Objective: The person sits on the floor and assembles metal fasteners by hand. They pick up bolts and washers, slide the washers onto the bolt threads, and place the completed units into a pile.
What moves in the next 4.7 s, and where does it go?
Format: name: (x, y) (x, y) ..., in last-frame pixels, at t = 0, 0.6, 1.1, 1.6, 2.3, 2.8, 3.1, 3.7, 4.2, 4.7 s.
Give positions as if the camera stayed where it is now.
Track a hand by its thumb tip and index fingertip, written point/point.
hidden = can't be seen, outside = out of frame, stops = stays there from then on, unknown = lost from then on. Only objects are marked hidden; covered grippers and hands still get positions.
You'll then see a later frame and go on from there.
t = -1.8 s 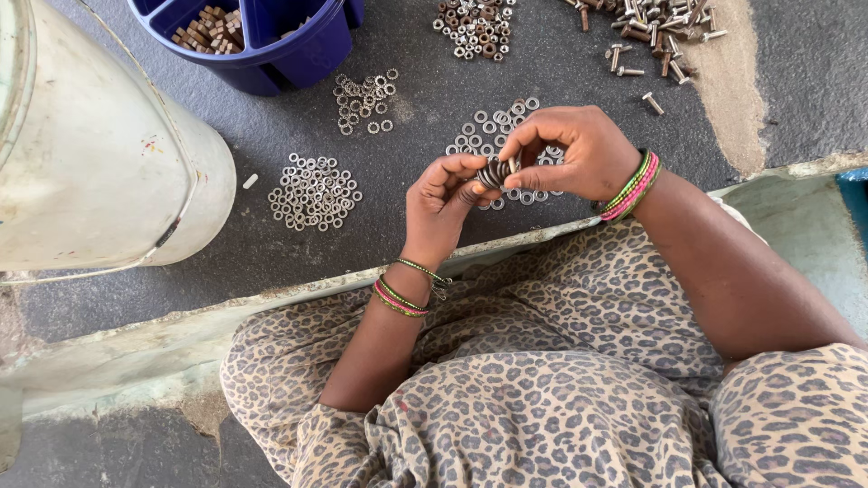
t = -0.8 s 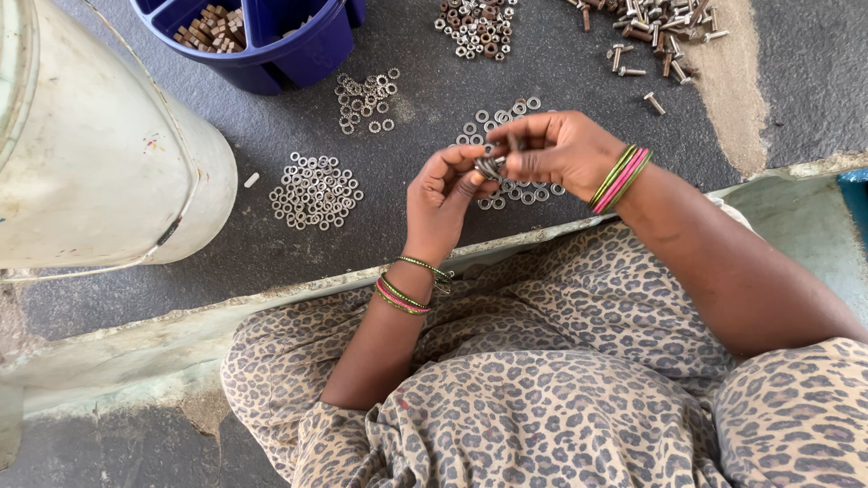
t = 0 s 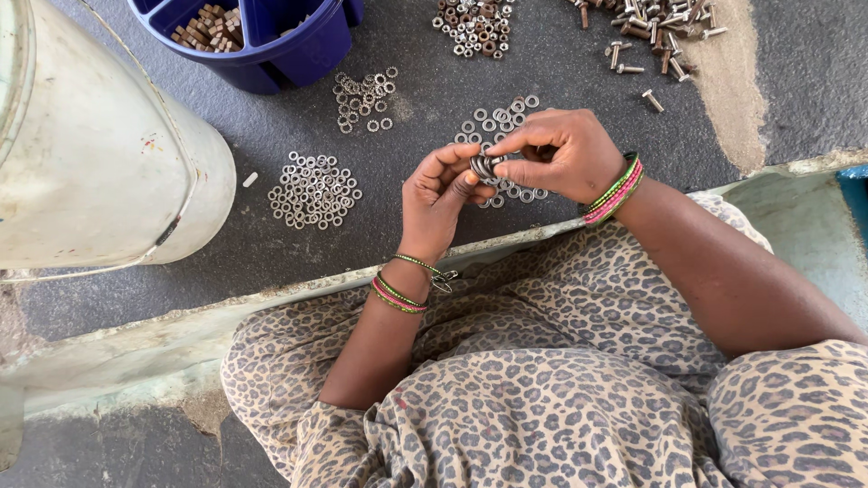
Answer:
bolt stacked with dark discs and washers: (484, 168) (485, 166) (485, 170) (494, 170) (500, 171) (502, 173) (499, 169) stops
brown disc washer: hidden hidden (527, 126) (506, 157) hidden hidden hidden hidden hidden hidden
left hand: (475, 173)/(475, 150) (476, 175)/(472, 154) (481, 179)/(474, 162) (486, 181)/(484, 162) (490, 181)/(483, 159) (489, 181)/(493, 156) (490, 181)/(491, 152) (488, 177)/(488, 152) stops
right hand: (502, 174)/(496, 153) (518, 152)/(511, 131) (541, 127)/(508, 105) (521, 166)/(494, 141) (511, 181)/(482, 142) (513, 175)/(496, 91) (516, 173)/(492, 114) (508, 178)/(487, 142) (510, 175)/(490, 104) (510, 178)/(497, 92)

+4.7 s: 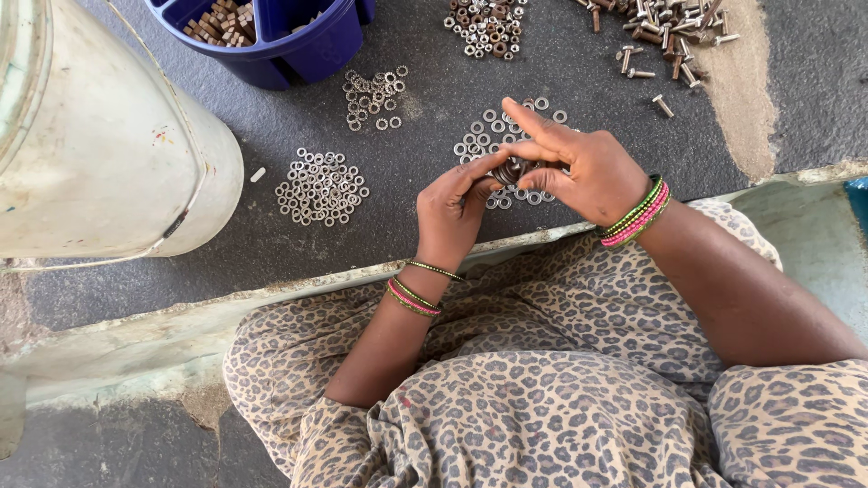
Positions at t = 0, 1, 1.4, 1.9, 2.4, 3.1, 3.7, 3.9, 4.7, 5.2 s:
bolt stacked with dark discs and washers: (507, 171) (511, 188) (493, 183) (498, 198) (507, 204) (505, 204) (487, 193) (485, 193) (489, 187) (499, 198)
single metal washer: hidden hidden hidden hidden hidden hidden hidden hidden (534, 117) (512, 177)
left hand: (497, 178)/(500, 151) (511, 204)/(515, 170) (501, 200)/(492, 157) (492, 208)/(491, 193) (495, 214)/(497, 191) (509, 212)/(503, 189) (489, 207)/(480, 180) (487, 208)/(480, 180) (492, 202)/(484, 175) (497, 209)/(498, 181)
right hand: (522, 182)/(512, 96) (524, 190)/(502, 125) (529, 160)/(514, 129) (516, 188)/(497, 147) (526, 208)/(507, 149) (520, 206)/(502, 136) (550, 133)/(538, 68) (555, 115)/(552, 55) (542, 121)/(546, 110) (527, 177)/(520, 166)

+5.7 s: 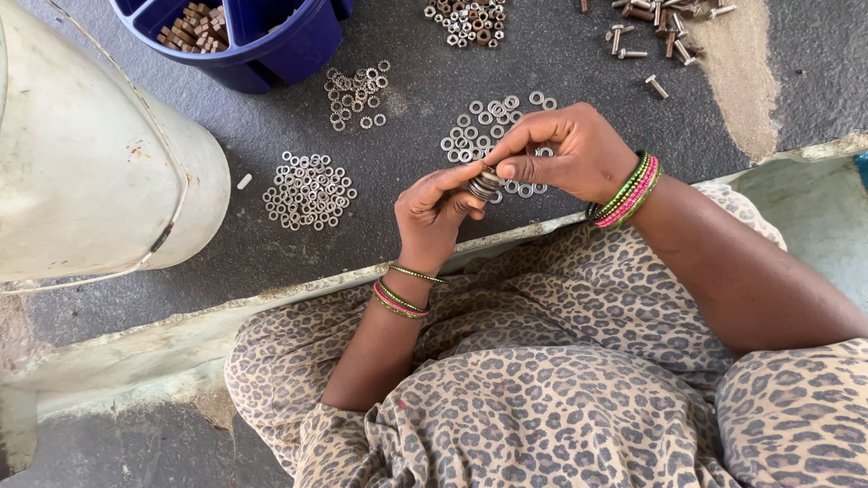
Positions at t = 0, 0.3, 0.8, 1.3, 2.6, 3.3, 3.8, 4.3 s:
bolt stacked with dark discs and washers: (483, 184) (486, 194) (494, 208) (482, 195) (451, 188) (442, 190) (438, 185) (439, 165)
small hex nut: hidden hidden hidden hidden (467, 171) (467, 169) (463, 166) (459, 148)
left hand: (482, 198)/(476, 166) (486, 202)/(478, 167) (500, 211)/(495, 198) (493, 197)/(482, 181) (451, 194)/(458, 159) (459, 185)/(466, 150) (449, 178)/(462, 149) (444, 164)/(455, 137)
right hand: (504, 174)/(493, 163) (509, 187)/(497, 172) (512, 190)/(524, 169) (523, 37)/(506, 24) (479, 167)/(469, 159) (471, 175)/(476, 155) (474, 172)/(467, 150) (468, 165)/(471, 137)

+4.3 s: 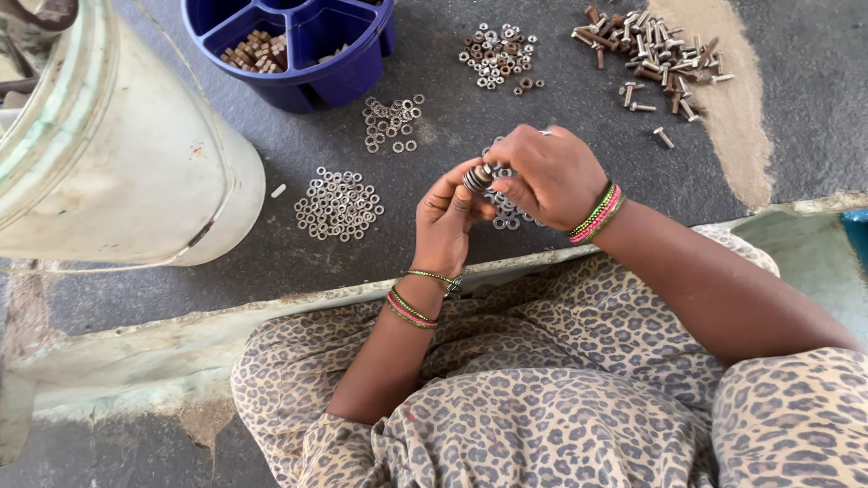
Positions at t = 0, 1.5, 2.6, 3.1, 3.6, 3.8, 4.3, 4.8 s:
bolt stacked with dark discs and washers: (477, 178) (480, 182) (287, 157) (299, 150) (272, 155) stops
left hand: (469, 186)/(480, 164) (466, 182)/(487, 170) (295, 155)/(279, 148) (299, 145)/(284, 129) (486, 219)/(478, 204) (481, 214)/(488, 214) stops
right hand: (495, 185)/(499, 162) (501, 184)/(503, 173) (492, 171)/(479, 115) (506, 172)/(509, 95) (540, 156)/(485, 126) (550, 158)/(482, 139) (555, 158)/(481, 137) (557, 162)/(485, 130)

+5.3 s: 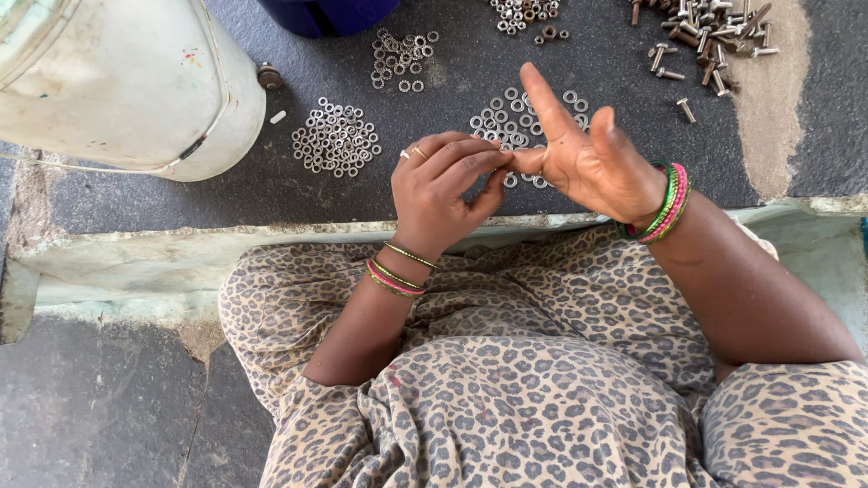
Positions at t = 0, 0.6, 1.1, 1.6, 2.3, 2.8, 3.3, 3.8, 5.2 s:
silver hex bolt: (685, 110) (685, 110) (682, 118) (529, 160) (438, 133) (450, 129) (443, 128) (459, 136) (470, 136)
bunch of large silver washers: (518, 130) (518, 130) (518, 130) (518, 130) (523, 147) (518, 139) (514, 137) (510, 147) (529, 131)
left hand: (502, 165)/(504, 157) (499, 163)/(495, 169) (483, 160)/(469, 168) (513, 185)/(525, 155) (438, 136)/(452, 137) (450, 134)/(462, 135) (440, 134)/(454, 125) (453, 140)/(466, 143) (463, 143)/(473, 143)
right hand: (618, 114)/(528, 70) (549, 132)/(516, 91) (677, 133)/(684, 109) (541, 181)/(553, 160) (504, 202)/(496, 102) (488, 195)/(482, 123) (484, 181)/(478, 157) (485, 172)/(486, 131) (501, 149)/(503, 133)

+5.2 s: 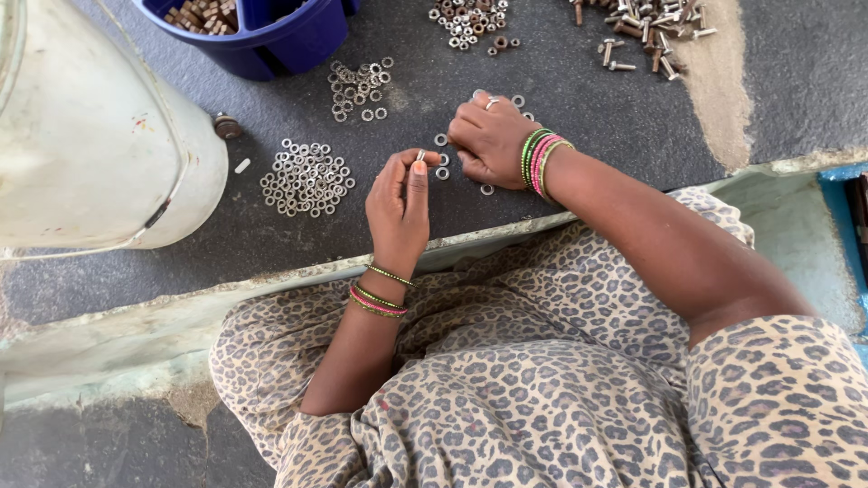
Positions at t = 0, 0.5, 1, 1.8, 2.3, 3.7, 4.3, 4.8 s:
silver hex bolt: (420, 157) (424, 158) (430, 159) (434, 160) (446, 162) (459, 169) (446, 166) (450, 169)
small stack of silver washers: hidden hidden hidden (494, 148) (482, 148) (463, 170) (448, 167) (447, 171)
left hand: (420, 161)/(431, 159) (424, 161)/(435, 159) (430, 161)/(440, 160) (436, 163)/(443, 162) (447, 166)/(450, 154) (452, 178)/(447, 164) (454, 182)/(441, 140) (458, 175)/(452, 157)
right hand: (463, 158)/(463, 142) (450, 163)/(473, 148) (511, 177)/(492, 126) (501, 160)/(494, 139) (488, 153)/(487, 139) (473, 170)/(460, 157) (464, 160)/(463, 150) (540, 189)/(503, 123)

